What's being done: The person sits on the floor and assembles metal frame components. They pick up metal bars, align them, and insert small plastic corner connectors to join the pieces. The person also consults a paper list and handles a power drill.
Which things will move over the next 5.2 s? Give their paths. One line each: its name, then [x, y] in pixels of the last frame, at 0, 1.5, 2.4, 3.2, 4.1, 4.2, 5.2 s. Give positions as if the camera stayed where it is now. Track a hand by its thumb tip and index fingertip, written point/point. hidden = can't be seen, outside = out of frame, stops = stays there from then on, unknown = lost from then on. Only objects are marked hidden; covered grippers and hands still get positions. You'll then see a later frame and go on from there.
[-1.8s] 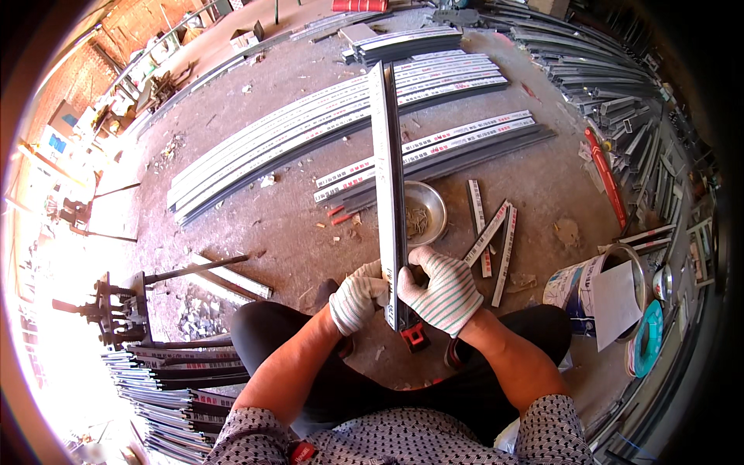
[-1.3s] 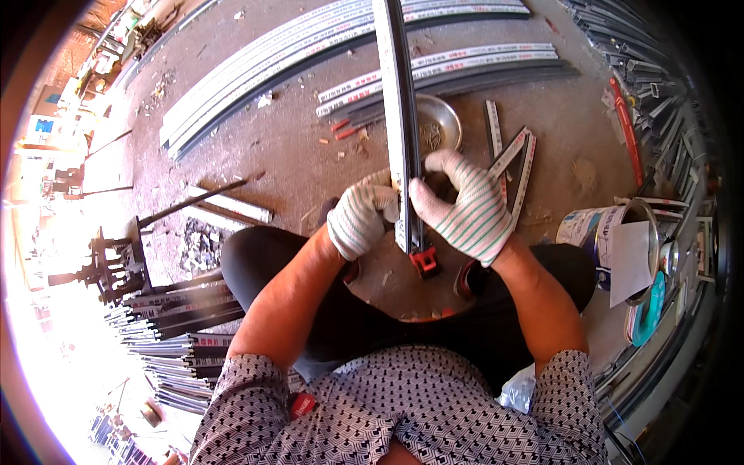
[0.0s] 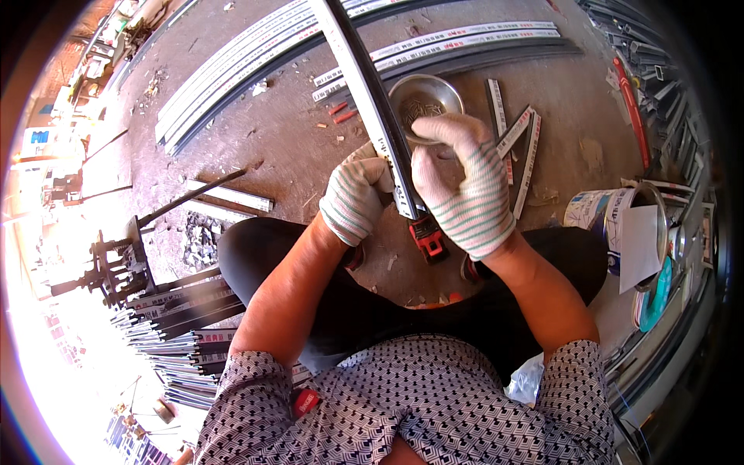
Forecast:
short metal frame bar with white printed film: [370, 99] [345, 64] [367, 116] [407, 130] [325, 100] [328, 100] [332, 102]
left hand: [386, 183]/[392, 192] [401, 174]/[416, 154] [399, 156]/[412, 146] [380, 147]/[396, 99] [333, 109]/[323, 84] [334, 110]/[324, 85] [341, 114]/[329, 87]
right hand: [417, 155]/[423, 126] [405, 179]/[395, 127] [424, 154]/[429, 122] [450, 162]/[455, 146] [536, 364]/[535, 365] [533, 364]/[533, 365] [547, 359]/[546, 362]

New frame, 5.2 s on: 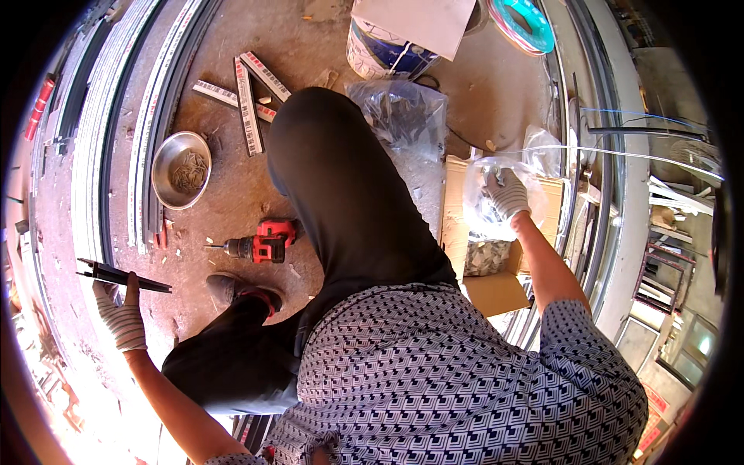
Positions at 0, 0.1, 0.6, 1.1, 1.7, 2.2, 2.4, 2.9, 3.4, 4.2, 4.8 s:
short metal frame bar with white printed film: [121, 277] [120, 276] [114, 280] [112, 272] [131, 257] [138, 252] [138, 251] [134, 261] [123, 253] [114, 268] [120, 273]
white roller wheel in metal bracket: [493, 174] [499, 160] [258, 47] [101, 188] [119, 210] [106, 225] [111, 228] [111, 231] [108, 219] hidden hidden
left hand: [130, 276]/[112, 272] [129, 275]/[112, 274] [136, 284]/[106, 271] [134, 289]/[105, 277] [146, 280]/[117, 261] [152, 278]/[121, 257] [151, 278]/[121, 257] [146, 279]/[115, 259] [137, 269]/[105, 256] [127, 272]/[98, 263] [132, 273]/[105, 269]
right hand: [488, 175]/[493, 176] [488, 162]/[492, 161] [255, 73]/[253, 40] [97, 210]/[99, 193] [95, 205]/[110, 212] [113, 232]/[98, 218] [122, 233]/[99, 222] [127, 237]/[95, 224] [125, 250]/[70, 215] [117, 171]/[106, 156] [450, 91]/[448, 96]

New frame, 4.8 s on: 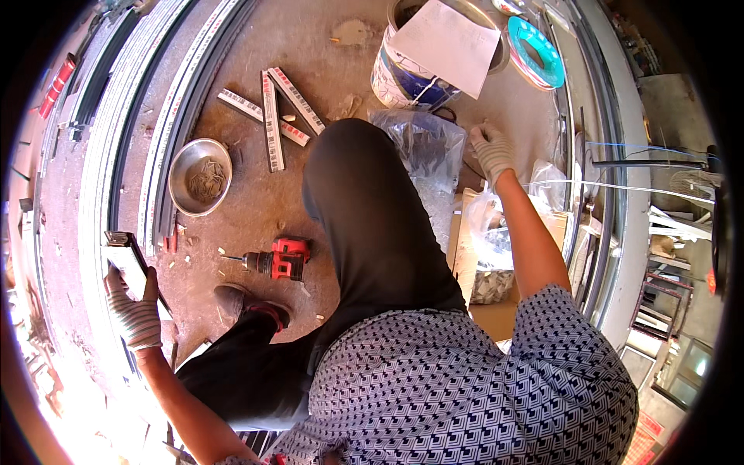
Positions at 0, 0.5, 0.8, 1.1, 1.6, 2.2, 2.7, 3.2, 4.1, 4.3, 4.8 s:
short metal frame bar with white printed film: [134, 270] [137, 273] [140, 261] [141, 263] [141, 260] [142, 261] [143, 261] [144, 259] [144, 260] [145, 259] [143, 266]
left hand: [147, 272]/[118, 264] [152, 274]/[123, 265] [158, 267]/[131, 258] [157, 272]/[131, 255] stops
right hand: [474, 129]/[471, 132] [438, 153]/[443, 152] [432, 147]/[440, 149] [426, 147]/[440, 146] [423, 156]/[429, 161] [425, 153]/[430, 158] [426, 141]/[432, 142] [427, 138]/[434, 138] [430, 135]/[439, 132] stops

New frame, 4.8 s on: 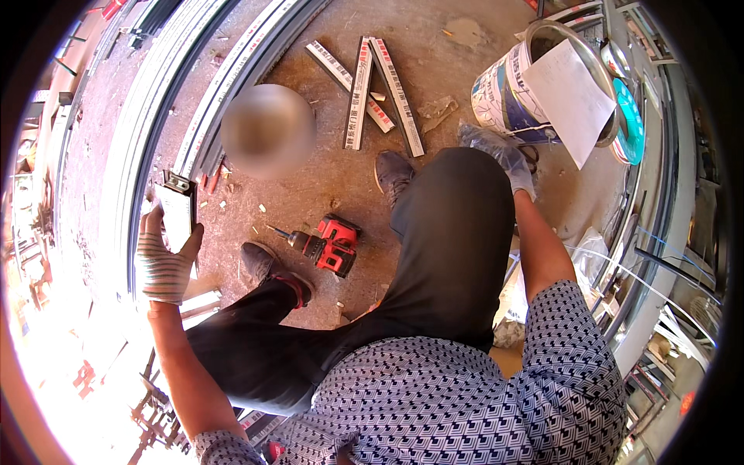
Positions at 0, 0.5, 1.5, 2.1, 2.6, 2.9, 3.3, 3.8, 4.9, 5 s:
short metal frame bar with white printed film: [177, 215] [181, 209] [173, 216] [180, 212] [177, 209] [176, 211] [179, 210] [187, 209] [169, 232] [168, 233]
black plastic corner connector: hidden hidden hidden [518, 118] [199, 139] [171, 205] [174, 203] [203, 186] [178, 185] [178, 185]
right hand: [507, 164]/[514, 163] [502, 157]/[506, 159] [522, 181]/[524, 180] [531, 127]/[521, 106] [205, 155]/[185, 133] [171, 205]/[161, 200] [177, 205]/[169, 198] [198, 181]/[176, 141] [193, 199]/[153, 160] [195, 200]/[152, 162]

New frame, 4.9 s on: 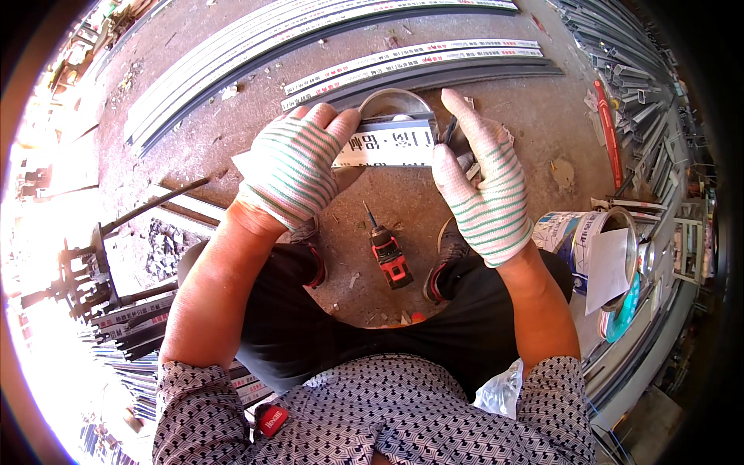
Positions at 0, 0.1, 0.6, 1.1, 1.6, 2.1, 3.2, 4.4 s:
short metal frame bar with white printed film: [363, 144] [363, 144] [359, 144] [357, 145] [354, 145] [356, 147] [364, 139] [347, 174]
left hand: [355, 166]/[354, 116] [354, 166]/[355, 115] [349, 165]/[356, 112] [349, 165]/[356, 113] [345, 166]/[353, 112] [345, 166]/[358, 111] [358, 164]/[355, 104] [354, 166]/[355, 156]
right hand: [440, 154]/[449, 100] [440, 156]/[448, 100] [437, 161]/[441, 112] [440, 159]/[440, 115] [437, 162]/[438, 116] [439, 164]/[439, 118] [431, 161]/[442, 101] [370, 176]/[350, 141]

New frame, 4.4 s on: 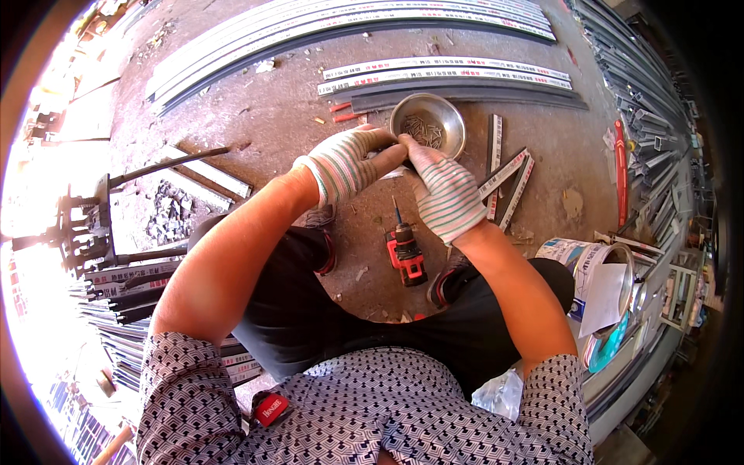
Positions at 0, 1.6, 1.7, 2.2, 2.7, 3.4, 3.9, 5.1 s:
short metal frame bar with white printed film: [393, 165] [362, 178] [359, 178] [365, 180] [340, 137] [285, 104] [278, 94] hidden
black plastic corner connector: hidden [377, 159] [379, 158] [384, 160] [345, 132] [290, 100] [280, 89] hidden
long grey metal frame bar: [479, 98] [479, 98] [479, 98] [479, 98] [479, 98] [455, 100] [458, 96] [471, 111]
left hand: [403, 158]/[401, 150] [373, 156]/[373, 155] [372, 155]/[373, 155] [377, 155]/[382, 158] [336, 123]/[343, 126] [275, 92]/[282, 95] [270, 84]/[277, 88] unknown
right hand: [413, 172]/[404, 135] [380, 159]/[376, 155] [379, 166]/[379, 149] [386, 168]/[385, 151] [350, 143]/[353, 125] [378, 118]/[381, 101] [384, 104]/[383, 97] [403, 123]/[394, 108]

